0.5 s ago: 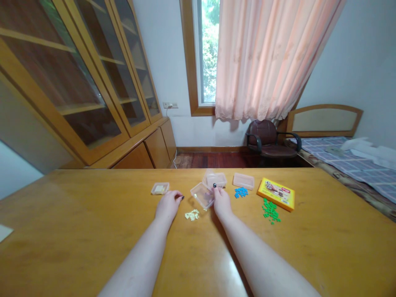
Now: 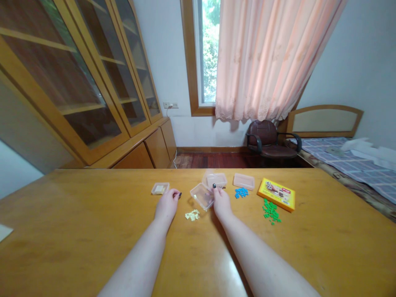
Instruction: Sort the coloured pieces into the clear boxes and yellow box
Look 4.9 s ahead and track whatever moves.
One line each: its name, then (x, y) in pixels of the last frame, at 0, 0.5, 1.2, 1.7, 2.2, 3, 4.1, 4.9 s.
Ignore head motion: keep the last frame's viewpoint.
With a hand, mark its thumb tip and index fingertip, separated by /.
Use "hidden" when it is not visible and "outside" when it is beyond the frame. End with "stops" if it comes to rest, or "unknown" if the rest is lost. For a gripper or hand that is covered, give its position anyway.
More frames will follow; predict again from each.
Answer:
left hand: (178, 194)/(179, 195) (180, 196)/(178, 198) (173, 195)/(174, 193) (178, 197)/(178, 191) (181, 199)/(183, 200) (180, 193)/(181, 193) (187, 215)/(187, 215) (186, 201)/(187, 201)

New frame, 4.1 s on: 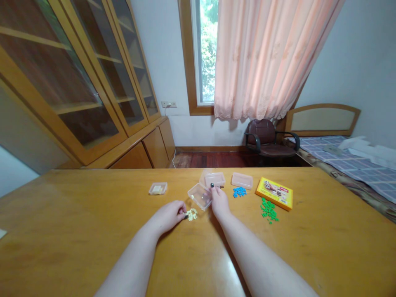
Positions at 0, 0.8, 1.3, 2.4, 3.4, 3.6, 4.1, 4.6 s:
left hand: (185, 215)/(185, 214) (184, 201)/(185, 201) (185, 200)/(187, 198) (185, 210)/(187, 210) (185, 205)/(185, 207) (183, 203)/(183, 206) (185, 207)/(185, 209) (184, 214)/(189, 213)

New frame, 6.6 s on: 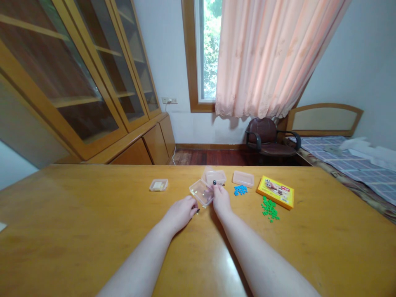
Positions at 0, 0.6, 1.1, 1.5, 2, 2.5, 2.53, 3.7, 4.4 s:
small pale yellow pieces: (196, 212) (194, 213) (193, 211) (203, 208) (198, 210) (194, 211) stops
left hand: (197, 209)/(197, 209) (196, 206)/(198, 206) (191, 196)/(194, 194) (200, 210)/(204, 208) (198, 209)/(200, 210) (192, 205)/(194, 205) (192, 205)/(194, 205) (184, 192)/(185, 191) (188, 199)/(191, 197)
right hand: (214, 184)/(209, 187) (213, 183)/(209, 188) (207, 187)/(203, 192) (218, 183)/(212, 187) stops

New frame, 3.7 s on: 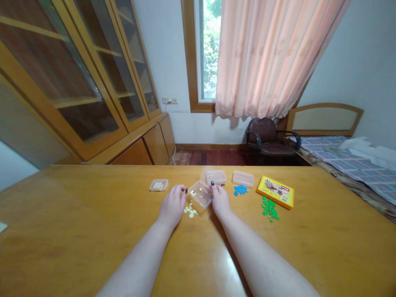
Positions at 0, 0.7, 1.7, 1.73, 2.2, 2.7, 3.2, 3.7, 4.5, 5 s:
left hand: (184, 192)/(185, 191) (188, 199)/(191, 197) (187, 201)/(189, 200) (187, 201)/(189, 201) (188, 202)/(188, 204) (185, 192)/(187, 190) (192, 205)/(191, 204) (190, 204)/(190, 206) (190, 197)/(191, 198) (186, 193)/(190, 191)

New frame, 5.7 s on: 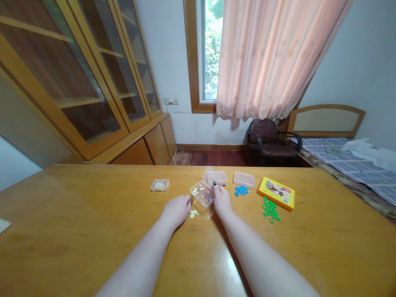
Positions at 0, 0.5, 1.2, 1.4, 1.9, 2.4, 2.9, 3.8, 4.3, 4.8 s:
left hand: (191, 203)/(189, 206) (187, 202)/(186, 205) (190, 195)/(192, 195) (192, 197)/(195, 191) (189, 205)/(182, 209) (192, 206)/(190, 211) stops

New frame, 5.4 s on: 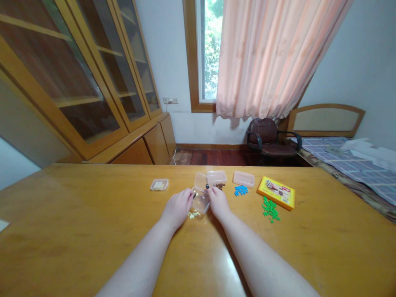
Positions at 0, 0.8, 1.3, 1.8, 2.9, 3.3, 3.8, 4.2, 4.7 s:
left hand: (192, 196)/(192, 199) (188, 202)/(187, 202) (188, 203)/(187, 205) (183, 190)/(184, 189) (196, 207)/(195, 210) (198, 210)/(195, 211) (194, 208)/(193, 211) (191, 202)/(190, 206) (184, 197)/(183, 203)
right hand: (207, 187)/(203, 192) (214, 184)/(210, 187) (213, 184)/(209, 187) (209, 187)/(205, 193) (215, 184)/(210, 188) (214, 184)/(210, 188) stops

